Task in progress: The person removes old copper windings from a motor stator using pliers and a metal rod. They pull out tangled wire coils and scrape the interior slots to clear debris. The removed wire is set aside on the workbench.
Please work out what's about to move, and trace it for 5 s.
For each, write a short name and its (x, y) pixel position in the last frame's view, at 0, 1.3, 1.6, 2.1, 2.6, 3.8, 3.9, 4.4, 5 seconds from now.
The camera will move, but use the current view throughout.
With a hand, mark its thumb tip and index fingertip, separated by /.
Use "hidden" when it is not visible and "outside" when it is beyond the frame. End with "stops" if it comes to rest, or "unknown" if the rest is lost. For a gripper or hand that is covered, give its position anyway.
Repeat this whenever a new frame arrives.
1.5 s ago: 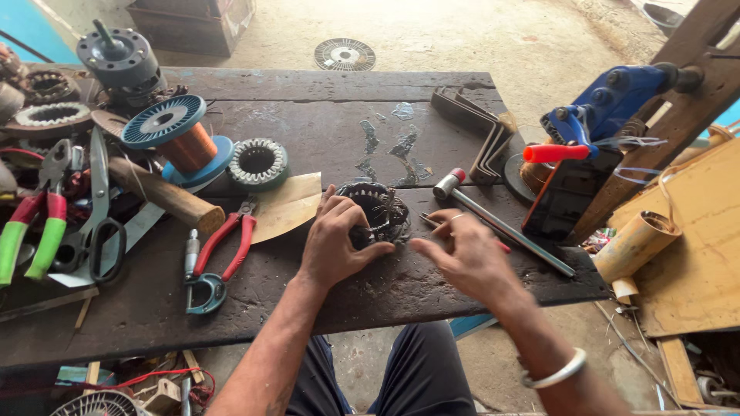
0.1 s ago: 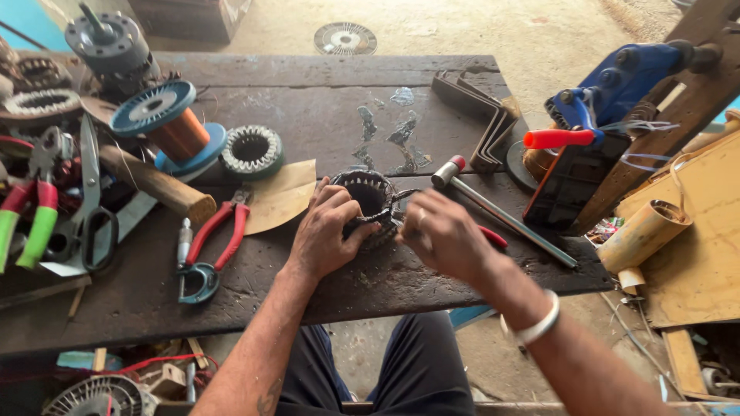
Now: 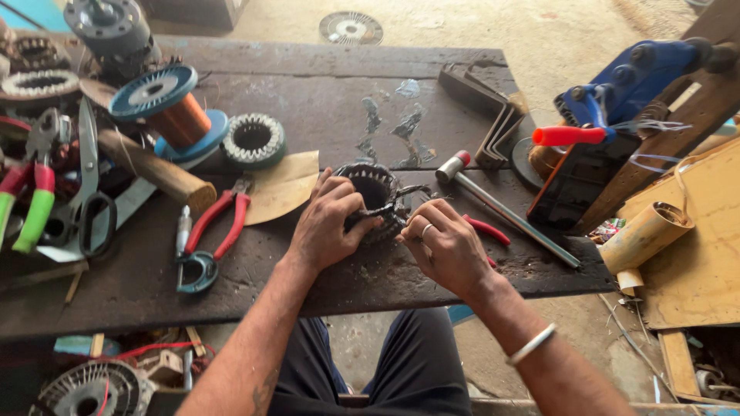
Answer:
dark motor stator with old windings: (368, 199) (363, 198) (367, 203) (367, 203) (372, 204) (381, 207) (384, 210) (377, 212) (376, 217)
red-handled needle-nose pliers: (475, 229) (456, 221) (470, 223) stops
left hand: (379, 224)/(358, 216) (379, 240)/(386, 204) (449, 267)/(425, 228) (438, 255)/(438, 244) (399, 268)/(394, 265) (369, 263)/(365, 261) (365, 262)/(362, 256) (374, 255)/(375, 242) (373, 279)/(367, 272)
right hand: (400, 236)/(412, 235) (460, 244)/(465, 217) (424, 248)/(426, 223) (429, 246)/(427, 233) (433, 235)/(432, 222) (428, 233)/(428, 226) (423, 238)/(425, 231) (423, 226)/(424, 222) (428, 230)/(426, 226)

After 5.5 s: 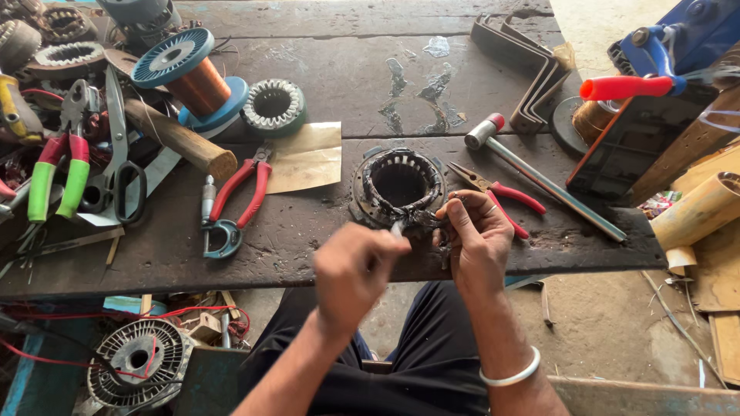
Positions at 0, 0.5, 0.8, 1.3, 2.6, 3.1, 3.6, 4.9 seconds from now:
dark motor stator with old windings: (399, 187) (392, 200) (393, 200) (387, 198) (387, 187) (384, 188) stops
left hand: (400, 239)/(396, 241) (396, 275)/(400, 269) (390, 268)/(381, 259) (365, 250)/(365, 243) (382, 232)/(374, 229) (388, 244)/(380, 240) (386, 253)/(378, 235) (382, 248)/(372, 252)
right hand: (456, 203)/(454, 197) (454, 201)/(452, 196) (416, 252)/(439, 191) (424, 228)/(426, 194) (401, 223)/(415, 200) (400, 223)/(413, 201) stops

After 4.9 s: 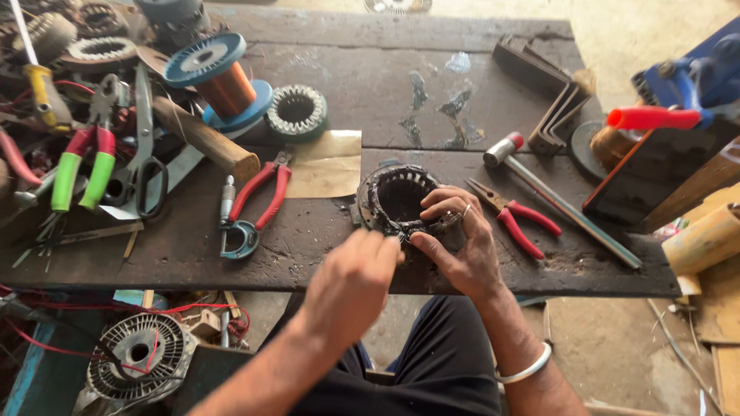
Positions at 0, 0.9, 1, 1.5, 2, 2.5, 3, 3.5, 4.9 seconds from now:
bundle of old winding wire: hidden (391, 253) (390, 256) (387, 256) (387, 251) (386, 246) (372, 263) (355, 282) (314, 286)
left hand: (397, 260)/(387, 263) (392, 277)/(389, 258) (391, 277)/(388, 261) (390, 280)/(387, 268) (382, 245)/(390, 234) (375, 267)/(380, 263) (255, 186)/(246, 198) (311, 308)/(310, 305) (289, 298)/(300, 283)
right hand: (412, 240)/(427, 219) (408, 243)/(421, 222) (409, 242)/(421, 222) (409, 242)/(422, 222) (410, 238)/(422, 218) (406, 239)/(420, 217) (405, 243)/(420, 215) (384, 308)/(408, 267) (418, 301)/(417, 285)

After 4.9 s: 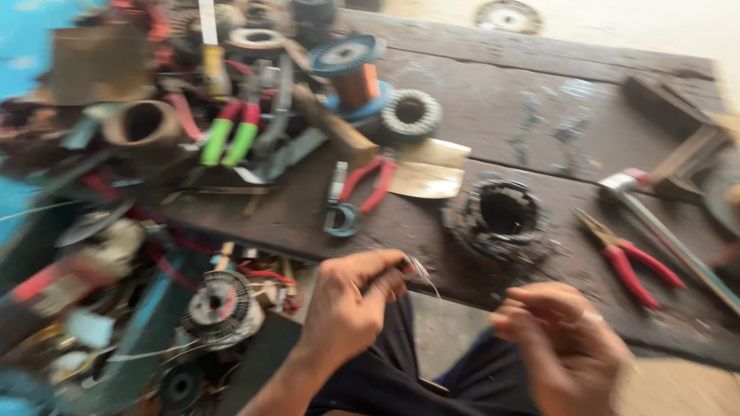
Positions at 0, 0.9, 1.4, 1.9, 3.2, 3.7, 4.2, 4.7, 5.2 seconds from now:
red-handled needle-nose pliers: (617, 250) (617, 250) (617, 250) (617, 250) (591, 329) (540, 288) (537, 287) (523, 296) (523, 305)
bundle of old winding wire: (416, 268) (277, 190) stops
left hand: (392, 274)/(402, 263) (235, 169)/(224, 162) (422, 249)/(419, 210) (487, 302)/(530, 258) (472, 185)/(473, 167) (527, 192)/(523, 185) (524, 184)/(523, 184) stops
right hand: (516, 306)/(517, 291) (607, 311)/(611, 298) (517, 270)/(553, 238) (510, 310)/(518, 286) (589, 345)/(563, 341) (544, 309)/(532, 318) (523, 322)/(535, 320) (505, 326)/(517, 320) (501, 339)/(521, 336)

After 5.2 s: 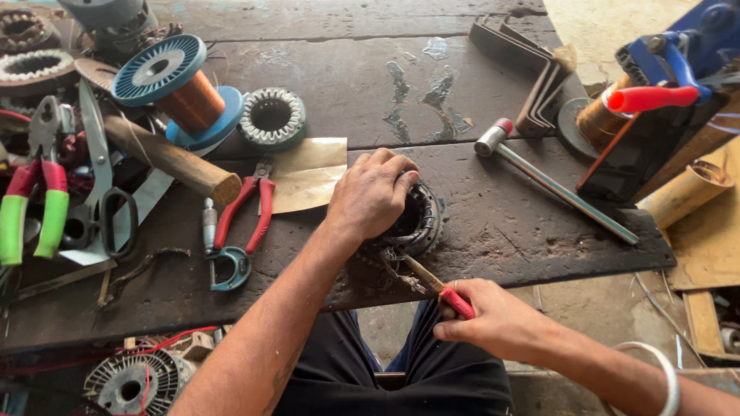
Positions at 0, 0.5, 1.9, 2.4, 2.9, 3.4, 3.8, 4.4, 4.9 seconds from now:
red-handled needle-nose pliers: (446, 294) (419, 306) (415, 306) (405, 331) (403, 305) (409, 299) (406, 305) (420, 334) (427, 303)
right hand: (437, 336)/(454, 322) (404, 334)/(421, 339) (415, 336)/(428, 314) (419, 363)/(394, 360) (423, 318)/(397, 330) (422, 318)/(432, 328) (414, 322)/(425, 307) (418, 355)/(417, 360) (434, 330)/(423, 335)

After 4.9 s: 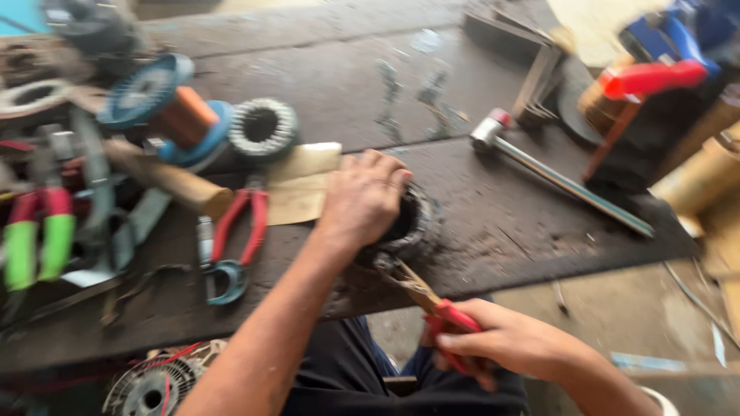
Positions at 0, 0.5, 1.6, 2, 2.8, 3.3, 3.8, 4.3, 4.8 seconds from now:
red-handled needle-nose pliers: (439, 310) (515, 244) (252, 186) stops
green and pink handled pliers: (40, 199) (40, 199) (2, 235) (456, 386) (496, 377) (463, 321) (471, 305) (456, 315) (444, 336)
left hand: (406, 176)/(399, 174) (362, 248)/(352, 242) (26, 298)/outside outside/(403, 393) (409, 163)/(406, 161) (393, 162)/(391, 164) (391, 162)/(387, 165) (414, 172)/(392, 172) (412, 161)/(391, 162)
right hand: (442, 342)/(432, 346) (478, 238)/(475, 258) (553, 354)/(485, 314) (449, 412)/(417, 381) (462, 393)/(437, 369) (481, 357)/(459, 346) (482, 338)/(471, 342) (458, 358)/(452, 349) (434, 377)/(443, 363)

